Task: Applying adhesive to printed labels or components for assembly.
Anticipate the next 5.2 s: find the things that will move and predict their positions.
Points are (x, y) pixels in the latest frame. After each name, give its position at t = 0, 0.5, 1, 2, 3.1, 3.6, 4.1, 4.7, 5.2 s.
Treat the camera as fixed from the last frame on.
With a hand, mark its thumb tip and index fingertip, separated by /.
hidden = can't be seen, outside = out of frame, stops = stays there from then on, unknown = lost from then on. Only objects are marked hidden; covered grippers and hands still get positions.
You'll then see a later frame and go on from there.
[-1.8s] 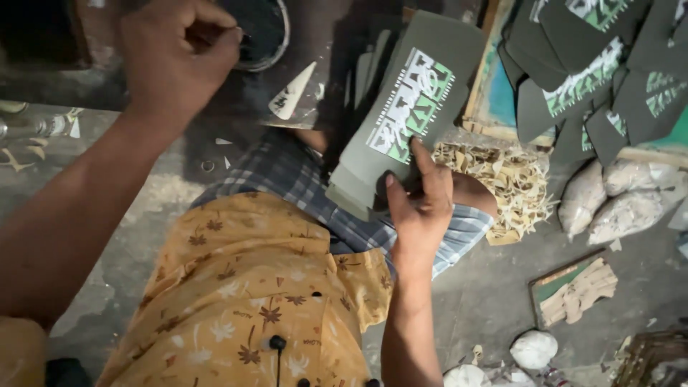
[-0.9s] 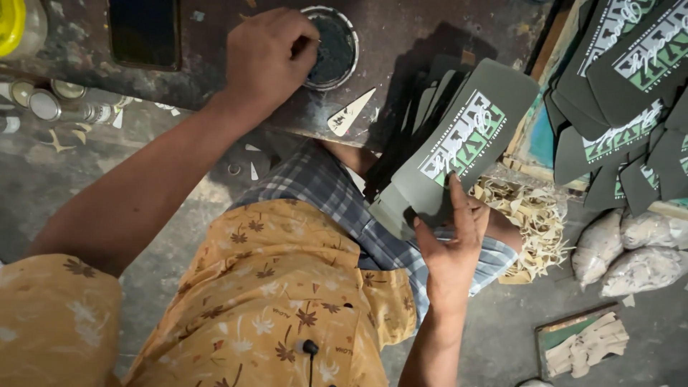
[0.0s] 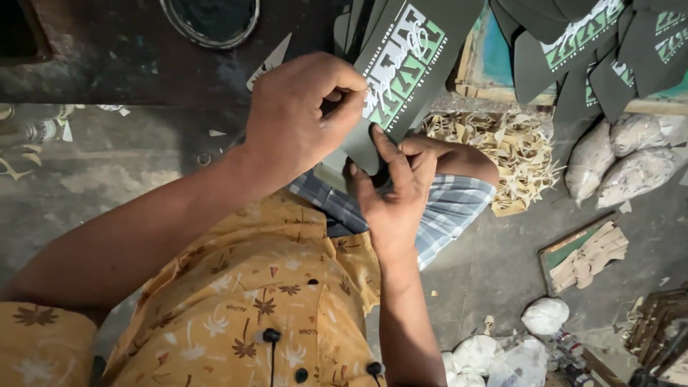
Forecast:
thin applicator stick: (368, 87) (367, 96) (365, 94) (364, 79) (361, 77) (305, 83) (320, 70) (388, 64) (388, 63)
dark green printed label: (400, 69) (400, 69) (398, 69) (399, 68) (396, 69) (415, 83) outside stops
dark green printed label: hidden hidden hidden hidden hidden (389, 115) (389, 115) (402, 86) (407, 79)
left hand: (361, 92)/(354, 93) (361, 94)/(354, 96) (360, 93)/(351, 96) (362, 79)/(353, 80) (355, 78)/(349, 78) (295, 85)/(286, 80) (308, 69)/(306, 62) (382, 64)/(374, 64) (382, 60)/(376, 62)
right hand: (351, 173)/(377, 133) (353, 174)/(377, 134) (352, 174)/(376, 134) (352, 172)/(377, 132) (348, 173)/(374, 132) (467, 136)/(466, 110) (486, 115)/(497, 105) (380, 139)/(417, 127) (381, 140)/(416, 128)

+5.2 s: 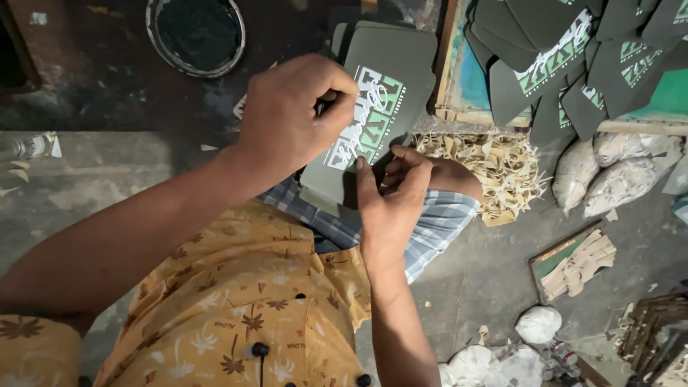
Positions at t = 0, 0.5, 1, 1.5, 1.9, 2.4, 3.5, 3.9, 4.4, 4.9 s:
thin applicator stick: (358, 95) (362, 82) (396, 86) (396, 85) (300, 48) (194, 35) (198, 46) (218, 52) (347, 100) (342, 95)
dark green printed label: (367, 120) (370, 118) (386, 120) (388, 120) (350, 118) (309, 140) (296, 141) (322, 125) (348, 118) (346, 113)
left hand: (353, 92)/(346, 94) (358, 81)/(352, 81) (387, 85)/(383, 82) (388, 84)/(383, 81) (286, 42)/(285, 38) (186, 40)/(177, 39) (194, 49)/(185, 43) (204, 51)/(198, 50) (344, 102)/(335, 98) (338, 95)/(327, 94)
right hand: (360, 163)/(393, 151) (359, 164)/(394, 150) (360, 166)/(393, 153) (359, 167)/(393, 153) (357, 171)/(383, 155) (363, 179)/(393, 167) (352, 222)/(371, 174) (353, 219)/(363, 179) (356, 195)/(346, 164) (355, 194)/(347, 165)

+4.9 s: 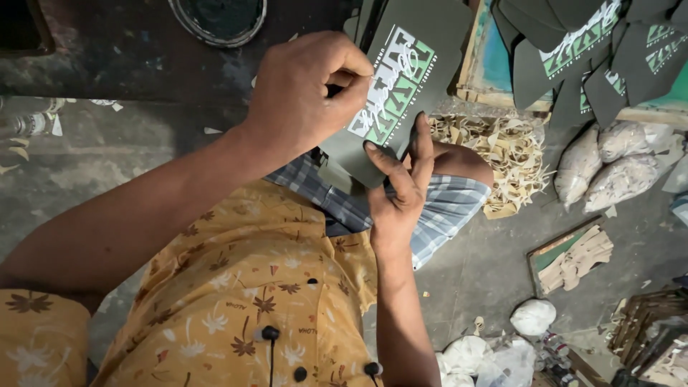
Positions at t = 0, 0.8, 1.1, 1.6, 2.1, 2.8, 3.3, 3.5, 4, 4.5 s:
thin applicator stick: (373, 75) (369, 80) (367, 82) (286, 41) (216, 6) (355, 79) (374, 75) (371, 80) (369, 85) (329, 35)
dark green printed label: (393, 88) (389, 88) (389, 88) (388, 92) (388, 101) (388, 91) stops
left hand: (368, 74)/(358, 73) (364, 81)/(355, 78) (362, 86)/(355, 81) (249, 11)/(248, 4) (206, 8)/(202, 8) (348, 72)/(340, 69) (370, 77)/(360, 72) (365, 81)/(359, 75) (363, 85)/(358, 81) (307, 41)/(307, 30)

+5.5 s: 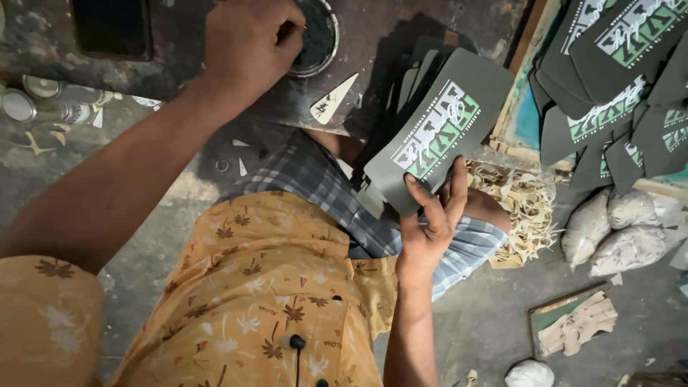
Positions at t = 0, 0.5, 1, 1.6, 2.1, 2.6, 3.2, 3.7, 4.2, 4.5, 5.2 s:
thin applicator stick: (304, 27) (339, 54) (418, 133) (417, 132) (415, 136) (417, 133) (385, 88) (307, 29) (374, 84) (421, 123) (422, 118)
dark green printed label: (436, 131) (437, 123) (445, 116) (445, 115) (443, 115) (444, 114) (439, 114) (441, 127) (439, 121) (443, 120) (445, 118)
left hand: (294, 31)/(293, 29) (331, 49)/(328, 49) (411, 132)/(408, 130) (413, 133)/(409, 130) (410, 132)/(406, 132) (411, 132)/(406, 131) (371, 84)/(373, 81) (297, 30)/(296, 31) (314, 38)/(309, 40) (418, 124)/(410, 118) (418, 115)/(410, 116)
right hand: (408, 211)/(408, 180) (408, 207)/(405, 173) (404, 199)/(402, 168) (403, 199)/(401, 167) (404, 199)/(401, 166) (404, 199)/(402, 165) (405, 198)/(401, 166) (403, 202)/(403, 171) stops

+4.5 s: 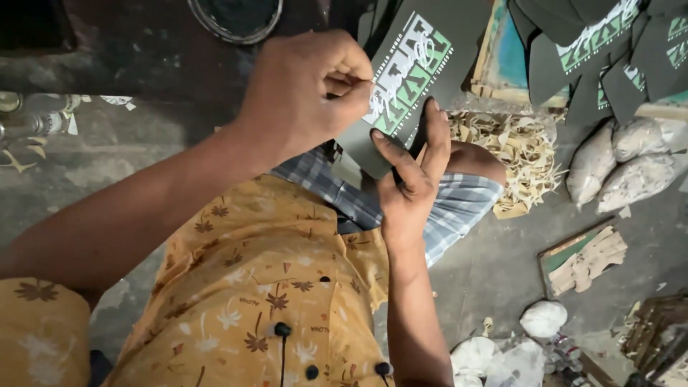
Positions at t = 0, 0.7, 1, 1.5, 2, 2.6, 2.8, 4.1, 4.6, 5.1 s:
thin applicator stick: (374, 83) (375, 77) (374, 76) (372, 74) (334, 77) (308, 79) (319, 79) (308, 82) stops
dark green printed label: (406, 76) (408, 74) (406, 74) (405, 74) (444, 88) hidden hidden hidden hidden hidden
dark green printed label: hidden hidden hidden hidden hidden hidden hidden (420, 87) (596, 22) (558, 15)
left hand: (371, 84)/(360, 78) (372, 74)/(361, 76) (370, 73)/(360, 75) (370, 74)/(361, 74) (323, 75)/(314, 60) (297, 72)/(290, 68) (306, 73)/(298, 65) (298, 77)/(290, 69) stops
right hand: (390, 178)/(375, 141) (388, 173)/(373, 138) (387, 171)/(372, 136) (387, 173)/(372, 136) (445, 194)/(463, 136) outside (457, 103)/(473, 94) (409, 114)/(445, 112) (656, 16)/outside (416, 113)/(441, 114)

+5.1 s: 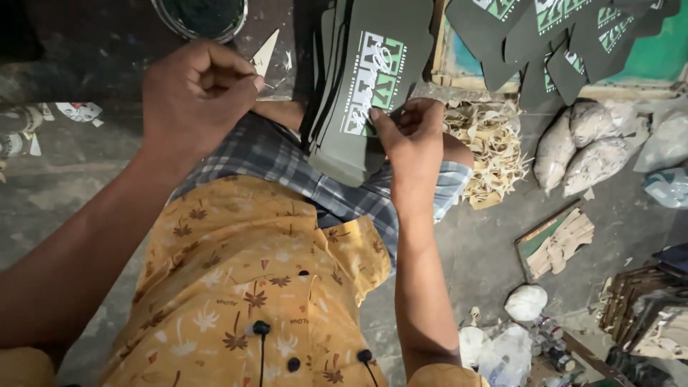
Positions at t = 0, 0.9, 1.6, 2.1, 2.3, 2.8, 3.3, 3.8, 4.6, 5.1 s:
thin applicator stick: (269, 85) (262, 85) (256, 78) (325, 90) (304, 87) (253, 45) (202, 3) (290, 78) (361, 79) (363, 72)
dark green printed label: (373, 85) (586, 26) stops
dark green printed label: hidden (371, 81) (377, 80) (417, 71) (456, 73) outside stops
dark green printed label: hidden hidden hidden (368, 82) (368, 82) (367, 90) (353, 100) (376, 89) (367, 94) (371, 85)
left hand: (257, 79)/(248, 72) (251, 78)/(240, 72) (245, 76)/(237, 71) (317, 84)/(308, 84) (292, 84)/(284, 80) (180, 1)/outside (193, 10)/(186, 11) (275, 79)/(267, 66) (358, 77)/(349, 74) (356, 72)/(351, 68)
right hand: (378, 112)/(402, 111) (427, 108)/(441, 104) (378, 109)/(405, 111) (427, 111)/(451, 80) (471, 114)/(507, 74) (387, 136)/(399, 105) (392, 142)/(406, 107) (364, 130)/(379, 90) (367, 142)/(381, 111) (369, 141)/(384, 111)

